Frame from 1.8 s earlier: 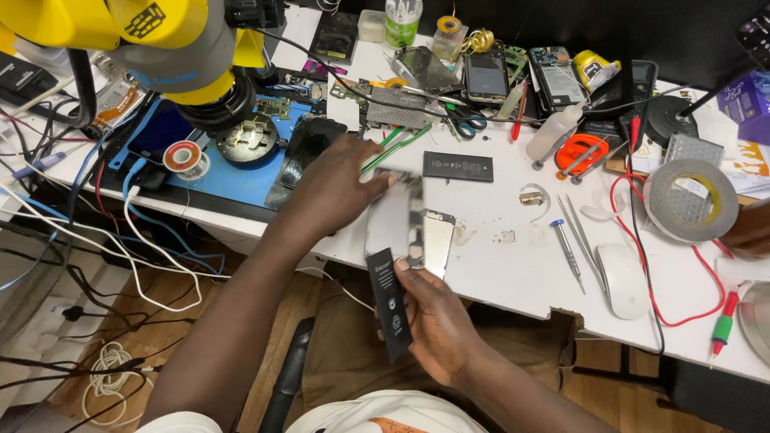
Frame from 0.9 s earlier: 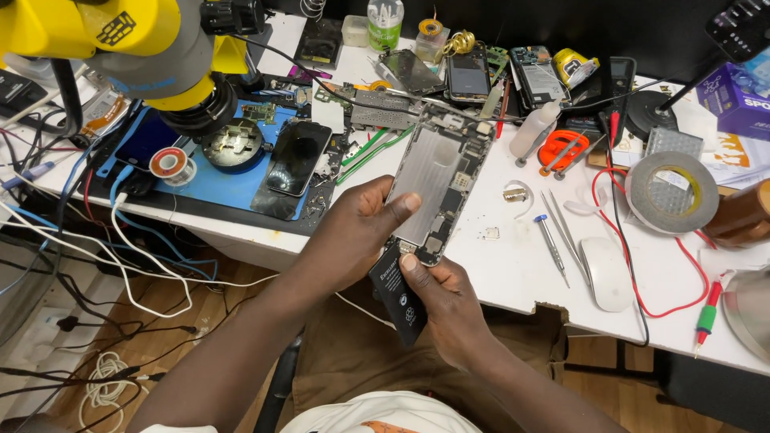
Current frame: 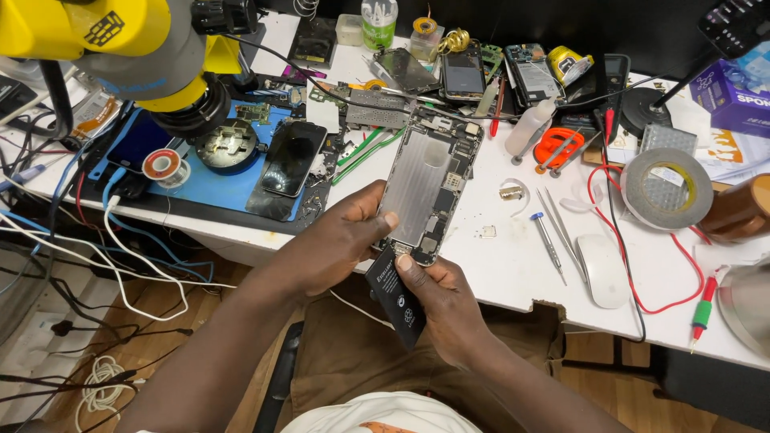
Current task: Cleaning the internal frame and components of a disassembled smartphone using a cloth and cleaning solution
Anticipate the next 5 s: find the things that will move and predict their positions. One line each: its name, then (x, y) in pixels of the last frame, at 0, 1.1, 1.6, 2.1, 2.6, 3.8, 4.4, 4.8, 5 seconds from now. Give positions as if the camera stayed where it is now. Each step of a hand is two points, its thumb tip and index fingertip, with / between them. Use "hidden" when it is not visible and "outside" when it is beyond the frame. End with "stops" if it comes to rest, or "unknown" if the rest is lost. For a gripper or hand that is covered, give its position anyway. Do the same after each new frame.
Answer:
opened smartphone frame: (431, 183) (413, 195) (396, 205) (392, 203) (402, 205) (408, 212) (402, 214) (399, 223) (407, 235)
black phone battery: (396, 297) (539, 229) (531, 251) (550, 258) stops
translucent squeeze bottle: (529, 127) (529, 127) (529, 127) (529, 127) (525, 125) (475, 246) (609, 203) (696, 258) (679, 250)
left hand: (399, 214)/(422, 204) (404, 215)/(416, 184) (390, 229)/(404, 192) (389, 229)/(402, 190) (391, 265)/(409, 191) (407, 266)/(418, 200) (396, 229)/(410, 198) (394, 215)/(414, 211) (401, 224)/(420, 218)
right hand: (400, 258)/(376, 283) (548, 250)/(543, 225) (538, 248)/(547, 239) (561, 237)/(550, 226) (547, 94)/(547, 89) (471, 273)/(460, 227) (603, 197)/(631, 166) (688, 248)/(738, 231) (666, 243)/(728, 221)

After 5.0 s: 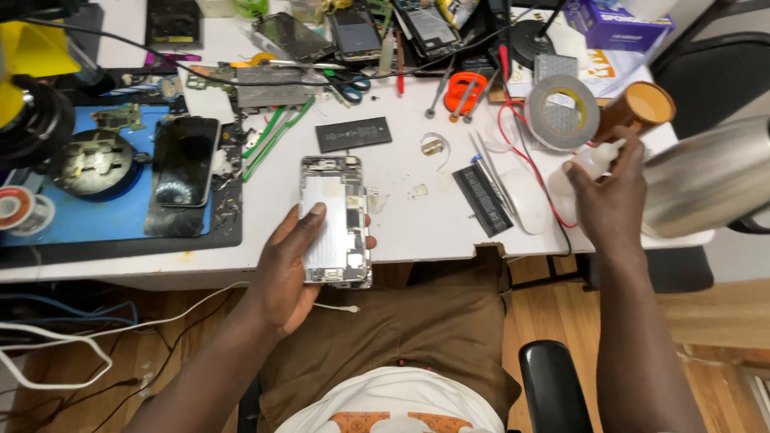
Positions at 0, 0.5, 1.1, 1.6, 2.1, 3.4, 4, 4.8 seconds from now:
opened smartphone frame: (333, 219) (339, 231) (329, 228) (338, 232) (332, 214) (357, 207) (340, 197) (229, 143)
translucent squeeze bottle: (582, 168) (567, 176) stops
small white cleaning cloth: hidden hidden hidden hidden hidden hidden (321, 250) (333, 156)
left hand: (322, 210)/(343, 198) (323, 216)/(346, 209) (284, 205)/(354, 200) (297, 208)/(360, 203) (286, 196)/(355, 190) (311, 200)/(356, 199) (308, 194)/(346, 196) (194, 149)/(252, 133)
right hand: (571, 165)/(615, 133) (662, 8)/(653, 15) (565, 50)/(568, 52) (574, 59)/(565, 52) (555, 160)/(557, 148) (334, 270)/(326, 264) (338, 262)/(324, 256) (329, 148)/(328, 148)

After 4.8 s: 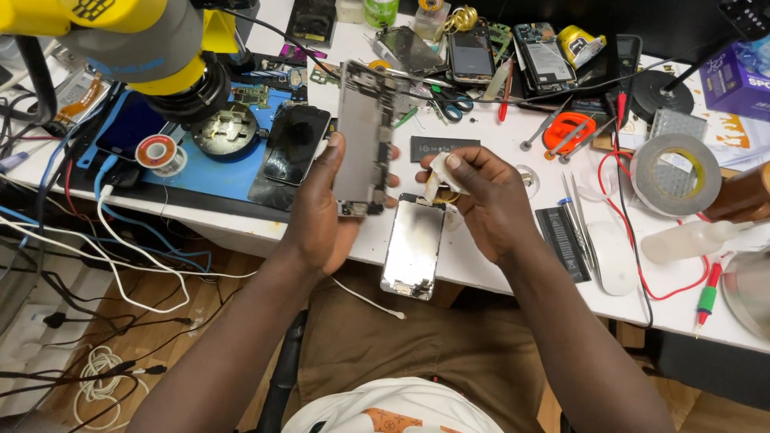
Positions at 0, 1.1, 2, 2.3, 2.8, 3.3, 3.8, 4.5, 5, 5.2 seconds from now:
opened smartphone frame: (365, 140) (307, 146) (387, 189) (431, 218) (436, 203) (446, 206) (454, 222) (454, 223) (459, 226) (453, 220)
small white cleaning cloth: (446, 170) (493, 203) (426, 239) (400, 245) (399, 229) (408, 245) (416, 251) hidden hidden hidden
yellow rubber band: (444, 197) hidden (273, 208) stops
left hand: (340, 139)/(382, 134) (291, 155)/(304, 126) (358, 168)/(403, 165) (408, 169)/(467, 198) (423, 183)/(452, 215) (433, 189)/(459, 219) (436, 195)/(456, 226) (441, 200)/(467, 235) (441, 198)/(467, 243) (436, 195)/(462, 220)
right hand: (445, 161)/(443, 161) (496, 179)/(497, 180) (416, 239)/(404, 222) (414, 246)/(406, 244) (403, 255)/(406, 249) (407, 268)/(417, 251) (409, 272)/(419, 255) (439, 221)/(442, 218) (433, 236)/(433, 227) (432, 244)/(432, 240)

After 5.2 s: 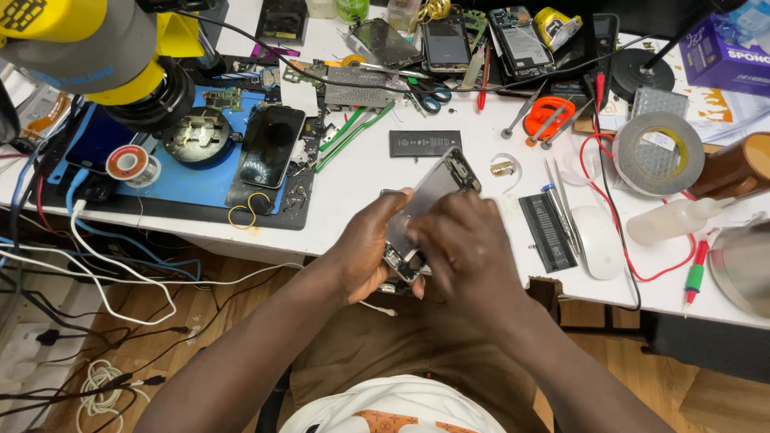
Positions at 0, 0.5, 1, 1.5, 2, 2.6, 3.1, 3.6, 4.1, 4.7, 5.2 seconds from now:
opened smartphone frame: (431, 213) (429, 206) (421, 197) (404, 183) (441, 216) (442, 233) (442, 224) (432, 218) (450, 231) (454, 239) (457, 233)
translucent squeeze bottle: (669, 220) (669, 220) (669, 220) (669, 220) (555, 212) (546, 214) (659, 215) (662, 222) (653, 216) stops
small white cleaning cloth: hidden hidden (413, 254) (725, 241) (570, 210) (563, 210) (680, 231) (704, 233) (440, 283) (435, 246) (423, 273)
left hand: (411, 188)/(442, 213) (405, 187)/(420, 194) (418, 176)/(413, 178) (419, 225)/(426, 180) (434, 267)/(463, 219) (442, 300)/(464, 229) (449, 289)/(458, 223) (441, 282)/(448, 214) (453, 306)/(457, 226) (457, 309)/(450, 231) (437, 311)/(449, 237)
right hand: (408, 240)/(408, 235) (409, 250)/(409, 249) (416, 246)/(411, 248) (675, 221)/(763, 213) (562, 214)/(551, 200) (559, 216)/(541, 200) (645, 218)/(687, 199) (671, 226)/(722, 203) (450, 282)/(437, 276) (436, 257)/(438, 255) (436, 269)/(434, 262)

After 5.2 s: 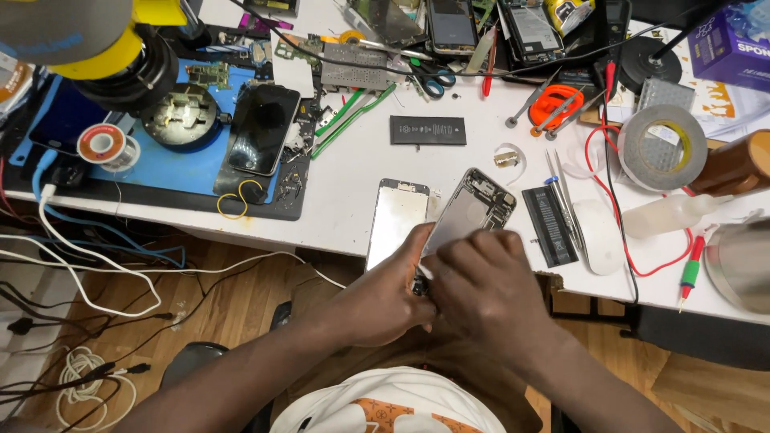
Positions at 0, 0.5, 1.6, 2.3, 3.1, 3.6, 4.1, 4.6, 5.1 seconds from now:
opened smartphone frame: (463, 229) (455, 237) (453, 248) (456, 251) (453, 245) (453, 243) (453, 250) (450, 245) (445, 232)
small white cleaning cloth: (426, 269) (446, 234) (439, 255) (442, 256) (434, 258) (430, 255) (428, 269) (437, 250) (437, 238)
left hand: (441, 309)/(454, 232) (443, 310)/(453, 237) (428, 314)/(451, 241) (435, 317)/(456, 242) (431, 313)/(451, 238) (426, 310)/(447, 233) (424, 310)/(450, 235) (437, 315)/(454, 226) (429, 300)/(452, 221)
right hand: (439, 265)/(437, 257) (436, 249)/(451, 256) (438, 268)/(425, 251) (442, 265)/(428, 248) (443, 267)/(438, 254) (435, 258)/(430, 252) (438, 285)/(432, 253) (439, 251)/(434, 247) (439, 263)/(434, 249)

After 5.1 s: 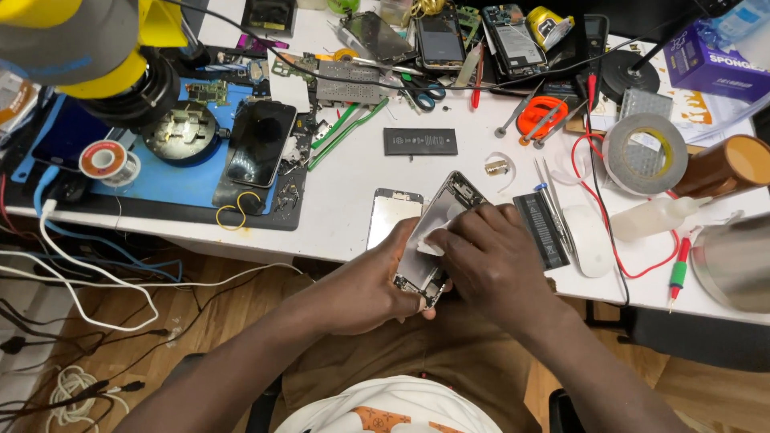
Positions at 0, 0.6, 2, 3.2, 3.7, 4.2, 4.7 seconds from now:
opened smartphone frame: (438, 237) (449, 223) (444, 207) (442, 221) (460, 247) (464, 250) (454, 242)
translucent squeeze bottle: (653, 216) (653, 216) (653, 216) (645, 205) (561, 228) (567, 232) (630, 209)
small white cleaning cloth: (431, 243) (411, 271) (415, 257) (432, 278) (449, 297) (448, 300) (436, 289)
left hand: (424, 304)/(444, 227) (416, 298)/(446, 222) (413, 269)/(414, 194) (440, 276)/(446, 208) (454, 305)/(463, 234) (459, 302)/(467, 239) (453, 287)/(458, 236)
right hand: (433, 267)/(428, 254) (423, 282)/(421, 253) (418, 262)/(418, 256) (628, 215)/(660, 190) (575, 231)/(552, 226) (578, 229)/(559, 233) (612, 220)/(651, 192)

